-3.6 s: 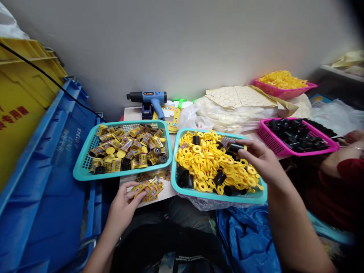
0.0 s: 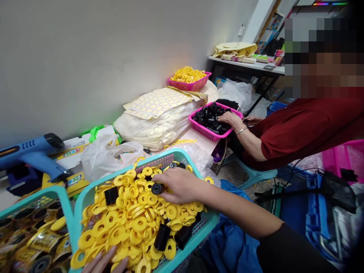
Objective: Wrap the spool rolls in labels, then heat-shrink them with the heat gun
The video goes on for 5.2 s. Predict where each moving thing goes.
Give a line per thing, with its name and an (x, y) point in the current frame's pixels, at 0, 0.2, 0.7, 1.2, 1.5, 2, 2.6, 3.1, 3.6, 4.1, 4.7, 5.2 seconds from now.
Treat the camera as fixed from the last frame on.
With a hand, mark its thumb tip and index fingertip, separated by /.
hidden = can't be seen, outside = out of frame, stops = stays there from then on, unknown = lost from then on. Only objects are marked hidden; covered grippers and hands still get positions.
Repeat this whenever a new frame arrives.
black spool with yellow cap: (158, 188) (155, 194) (166, 198) (155, 230) outside outside hidden hidden hidden hidden hidden hidden
right hand: (159, 197)/(153, 183) (160, 200)/(156, 189) (164, 213)/(171, 192) (159, 248)/(151, 231) outside unknown

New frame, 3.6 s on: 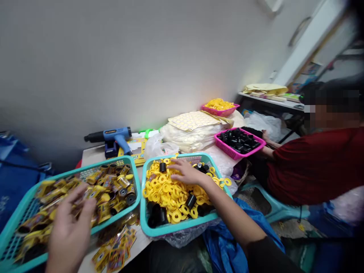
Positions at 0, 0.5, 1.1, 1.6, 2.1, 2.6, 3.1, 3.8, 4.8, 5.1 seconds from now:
black spool with yellow cap: hidden hidden (186, 160) (187, 164) (193, 189) (166, 216) (129, 239) (128, 246) (123, 268) (122, 264)
yellow printed label sleeve: hidden hidden hidden hidden hidden hidden (109, 259) (113, 260) (119, 272) (117, 268)
left hand: (96, 195)/(88, 179) (177, 183)/(178, 172) (182, 182)/(175, 176) (182, 185)/(177, 170) (112, 248)/(112, 249) (101, 254)/(100, 253) (103, 258)/(104, 254) (109, 259)/(113, 249) outside/(131, 260) (130, 270)/(128, 256)
right hand: (172, 173)/(170, 169) (185, 169)/(182, 168) (190, 165)/(190, 169) (187, 166)/(184, 164) (193, 192)/(195, 184) (168, 219)/(169, 208) (137, 245)/(136, 228) (129, 252)/(131, 236) (134, 261)/(127, 253) (131, 263)/(131, 251)

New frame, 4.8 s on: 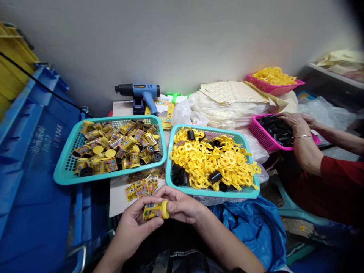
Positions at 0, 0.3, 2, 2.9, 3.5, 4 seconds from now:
black spool with yellow cap: hidden hidden (214, 142) (216, 152) (168, 186) (164, 195)
left hand: (162, 218)/(160, 204) (165, 214)/(159, 201) (154, 177)/(157, 173) (127, 190)/(126, 180) (144, 196)/(146, 193) (142, 198)/(151, 192)
right hand: (167, 208)/(157, 198) (167, 210)/(162, 198) (215, 140)/(216, 139) (221, 155)/(218, 147) (174, 194)/(172, 179) (170, 193)/(165, 187)

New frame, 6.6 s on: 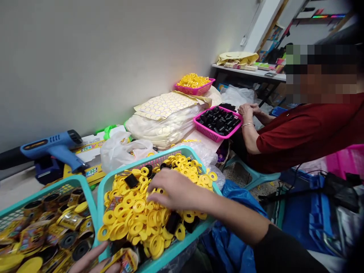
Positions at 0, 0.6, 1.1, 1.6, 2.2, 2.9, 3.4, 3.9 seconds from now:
black spool with yellow cap: hidden hidden (131, 219) outside outside hidden hidden hidden
right hand: (144, 201)/(146, 198) (147, 175)/(151, 170) (130, 229)/(121, 214) outside outside (149, 181)/(145, 182) (168, 176)/(165, 177) (184, 173)/(175, 180)

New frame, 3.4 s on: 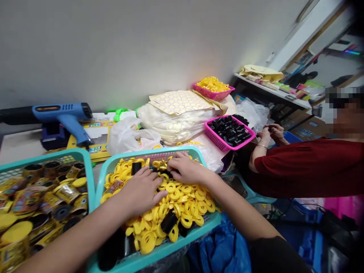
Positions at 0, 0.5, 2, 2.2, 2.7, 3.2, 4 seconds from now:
black spool with yellow cap: hidden (182, 175) outside outside outside outside outside
left hand: (166, 192)/(162, 183) (152, 199)/(157, 191) outside outside outside outside outside
right hand: (173, 172)/(169, 173) (189, 173)/(179, 178) outside outside outside outside outside

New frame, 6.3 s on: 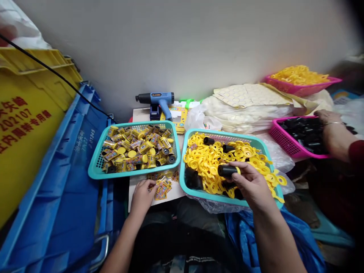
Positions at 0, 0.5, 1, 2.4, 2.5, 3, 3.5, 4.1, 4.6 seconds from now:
black spool with yellow cap: (229, 171) (217, 182) (177, 194) (173, 200) (172, 200) (173, 198) hidden hidden hidden
yellow printed label sleeve: hidden hidden (158, 194) (166, 202) (165, 203) (167, 199) hidden hidden hidden
left hand: (158, 186)/(156, 186) (154, 183)/(153, 186) (154, 193)/(151, 179) (175, 205)/(171, 193) (176, 208)/(172, 195) (169, 197)/(171, 189) (155, 147)/(146, 127) (226, 184)/(228, 170) (234, 181)/(227, 173)
right hand: (230, 173)/(229, 165) (222, 182)/(217, 175) (164, 196)/(162, 192) (180, 197)/(172, 187) (181, 196)/(169, 191) (197, 187)/(179, 186) (239, 148)/(233, 148) (245, 169)/(239, 167) (230, 163)/(227, 160)

